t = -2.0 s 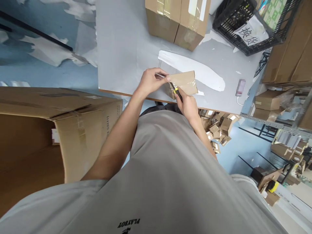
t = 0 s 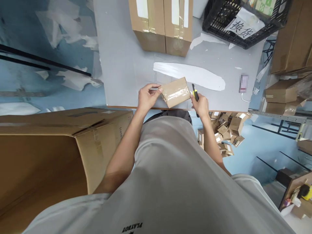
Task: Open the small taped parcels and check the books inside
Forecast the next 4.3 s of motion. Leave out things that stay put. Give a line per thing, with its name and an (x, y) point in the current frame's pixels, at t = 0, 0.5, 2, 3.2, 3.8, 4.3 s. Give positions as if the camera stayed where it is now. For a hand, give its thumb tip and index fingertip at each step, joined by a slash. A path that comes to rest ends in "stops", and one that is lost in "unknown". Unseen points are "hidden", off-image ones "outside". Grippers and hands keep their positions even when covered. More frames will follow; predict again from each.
small taped cardboard parcel: (175, 92) (176, 91) (177, 94) (167, 96) (170, 96) (176, 97)
yellow and black utility knife: (195, 94) (193, 100) (189, 103) (192, 98) (191, 98) (192, 93)
left hand: (163, 89)/(161, 88) (184, 97)/(186, 92) (185, 100)/(185, 99) (169, 101)/(167, 96) (151, 97)/(154, 92) (164, 100)/(164, 94)
right hand: (192, 95)/(192, 99) (192, 101)/(190, 99) (191, 107)/(189, 109) (189, 96)/(188, 101) (187, 97)/(186, 103) (190, 96)/(190, 94)

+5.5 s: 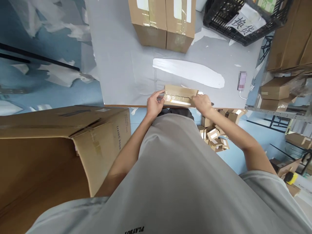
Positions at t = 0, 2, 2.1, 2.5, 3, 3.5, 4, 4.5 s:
small taped cardboard parcel: (180, 96) (187, 86) (188, 85) (190, 84) stops
yellow and black utility knife: (196, 99) (206, 85) (207, 85) (200, 89) (187, 92) (183, 89) stops
left hand: (166, 98)/(166, 90) (179, 91)/(177, 88) (176, 86)/(173, 82) (176, 78)/(177, 73) (181, 80)/(180, 77) (179, 80)/(179, 78) (180, 77)/(178, 77) (180, 77)/(177, 76)
right hand: (193, 99)/(190, 100) (202, 84)/(201, 90) (203, 84)/(202, 88) (198, 91)/(196, 84) (188, 95)/(186, 88) (186, 95)/(184, 91) (186, 95)/(184, 92) (185, 93)/(183, 91)

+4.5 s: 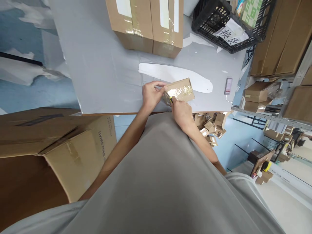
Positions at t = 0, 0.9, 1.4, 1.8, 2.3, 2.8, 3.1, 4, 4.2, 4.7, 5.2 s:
yellow and black utility knife: (171, 101) (171, 102) (180, 105) (195, 94) (195, 89) (194, 90) (195, 95) (201, 103) (198, 101) (194, 101) (193, 100)
left hand: (168, 87)/(165, 85) (167, 88)/(167, 87) (163, 92)/(163, 86) (166, 98)/(167, 86) (170, 107)/(167, 97) (177, 109)/(168, 104) (170, 104)/(163, 109) (193, 94)/(191, 87) (191, 95)/(190, 88) stops
right hand: (173, 104)/(172, 101) (176, 107)/(172, 107) (179, 108)/(179, 106) (190, 95)/(192, 94) (188, 90)/(190, 91) (188, 92)/(190, 93) (188, 97)/(191, 98) (198, 103)/(196, 103) (196, 101)/(192, 100) (193, 102)/(190, 101) (190, 103)/(188, 101)

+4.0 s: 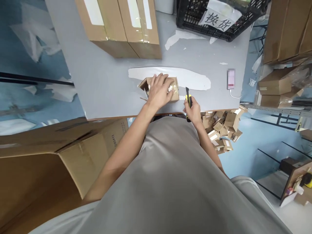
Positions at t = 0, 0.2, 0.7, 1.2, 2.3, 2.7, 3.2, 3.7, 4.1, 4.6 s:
small taped cardboard parcel: (162, 89) (163, 90) (163, 92) (164, 92) (162, 85) (160, 86) (170, 81) (173, 91) (174, 91) (169, 89)
yellow and black utility knife: (188, 99) (184, 98) (180, 98) (179, 98) (200, 96) (198, 101) stops
blue illustrated children's book: hidden hidden hidden hidden hidden hidden (159, 77) (172, 87) hidden hidden
left hand: (178, 91)/(175, 83) (176, 92)/(175, 84) (175, 94)/(175, 86) (176, 93)/(176, 85) (148, 91)/(141, 84) (145, 101)/(141, 95) (153, 95)/(153, 95) (176, 101)/(177, 102) (176, 100)/(175, 99) (157, 95)/(157, 89)
right hand: (186, 100)/(184, 101) (182, 98)/(179, 97) (180, 100)/(178, 99) (177, 102)/(177, 100) (198, 101)/(202, 95) (180, 78)/(181, 76) (185, 76)/(181, 84) (188, 87)/(186, 85) (188, 84)/(185, 84) (177, 90)/(178, 82)

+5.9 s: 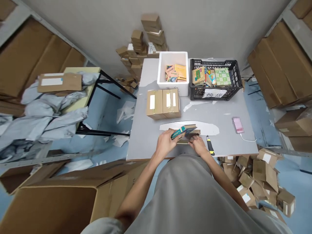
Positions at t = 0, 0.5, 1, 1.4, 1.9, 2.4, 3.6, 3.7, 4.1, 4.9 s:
blue illustrated children's book: (179, 133) (169, 136) (168, 137) (170, 131) (163, 136) (153, 138) (183, 137) (184, 139) (183, 137) (189, 133)
left hand: (178, 136)/(178, 134) (163, 135)/(166, 136) (164, 136)/(166, 136) (170, 138)/(167, 135) (143, 138)/(151, 132) (145, 145)/(155, 141) (170, 144)/(168, 136) (172, 144)/(171, 137) (182, 144)/(180, 140) (185, 142)/(181, 133)
right hand: (189, 144)/(188, 142) (180, 134)/(180, 131) (179, 136)/(181, 129) (171, 149)/(172, 133) (166, 139)/(169, 135) (161, 142)/(170, 133) (190, 139)/(186, 137) (193, 140)/(187, 138) (193, 137)/(187, 133) (196, 136)/(193, 129)

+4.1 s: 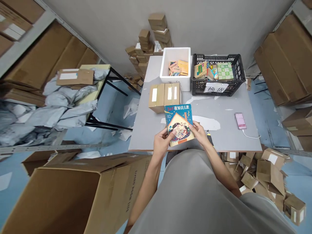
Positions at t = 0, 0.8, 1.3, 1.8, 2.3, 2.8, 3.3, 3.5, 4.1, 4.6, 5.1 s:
blue illustrated children's book: (179, 124) (185, 121) (175, 129) (177, 125) (184, 120) (177, 126) (175, 128) (176, 127) (177, 127) (183, 122) (183, 127)
left hand: (177, 130)/(176, 128) (180, 128)/(177, 120) (178, 131)/(182, 132) unknown
right hand: (188, 124)/(184, 122) (193, 124)/(191, 119) (169, 146)/(161, 138) (176, 136)/(176, 125) (192, 121)/(188, 119) (173, 143)/(175, 121) (176, 139)/(178, 119) (179, 134)/(178, 119) (179, 132)/(176, 123) (188, 121)/(186, 116) (187, 129)/(188, 124)

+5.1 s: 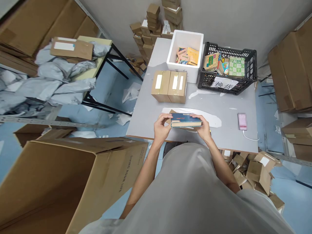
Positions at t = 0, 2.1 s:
blue illustrated children's book: (186, 120) (206, 114)
left hand: (177, 121)/(171, 118) (204, 127)/(200, 110)
right hand: (190, 123)/(191, 117) (203, 112)/(197, 110)

